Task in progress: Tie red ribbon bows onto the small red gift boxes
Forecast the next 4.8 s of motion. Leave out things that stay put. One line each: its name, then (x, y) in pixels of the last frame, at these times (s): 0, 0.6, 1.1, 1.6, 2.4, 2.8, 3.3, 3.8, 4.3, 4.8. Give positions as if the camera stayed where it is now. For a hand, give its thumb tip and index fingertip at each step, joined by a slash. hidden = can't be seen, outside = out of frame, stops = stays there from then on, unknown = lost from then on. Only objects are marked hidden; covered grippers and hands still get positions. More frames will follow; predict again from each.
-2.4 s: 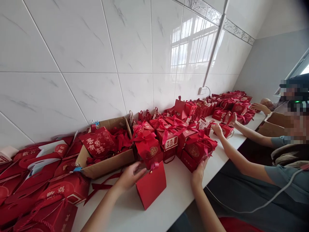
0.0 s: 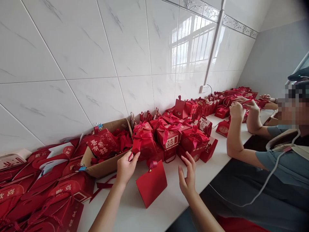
red hexagonal gift box with bow: (144, 143) (145, 132) (176, 122) (177, 124) (149, 139) (147, 144) (152, 145) stops
left hand: (139, 154)/(134, 162) (134, 138)/(133, 133) (136, 137)/(135, 125) (142, 135)/(139, 130) (136, 142)/(135, 136) (146, 154)/(138, 141) (151, 151)/(146, 139) (147, 157)/(138, 143) (128, 202)/(134, 171) (124, 200)/(129, 170)
right hand: (181, 167)/(181, 158) (158, 149)/(168, 125) (177, 132)/(192, 115) (180, 136)/(193, 123) (148, 151)/(159, 133) (166, 150)/(165, 146) (172, 166)/(170, 165) (173, 167)/(171, 163) (166, 155)/(172, 144) (170, 162)/(172, 152)

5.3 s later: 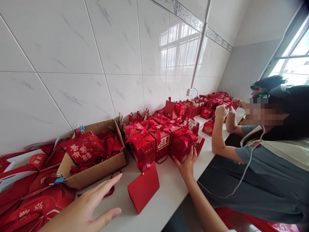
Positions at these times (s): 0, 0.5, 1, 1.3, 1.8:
left hand: (112, 208)/(118, 176) (111, 206)/(117, 176) (113, 204)/(118, 174) (111, 207)/(117, 176) (124, 205)/(121, 174)
right hand: (175, 155)/(191, 145) (179, 150)/(196, 141) (174, 155)/(195, 143) stops

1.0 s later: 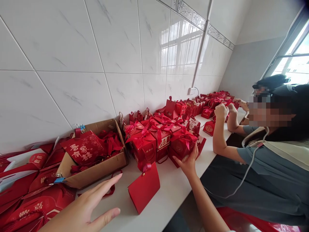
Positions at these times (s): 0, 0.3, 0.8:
left hand: (114, 205)/(119, 175) (111, 208)/(118, 177) (124, 206)/(122, 174)

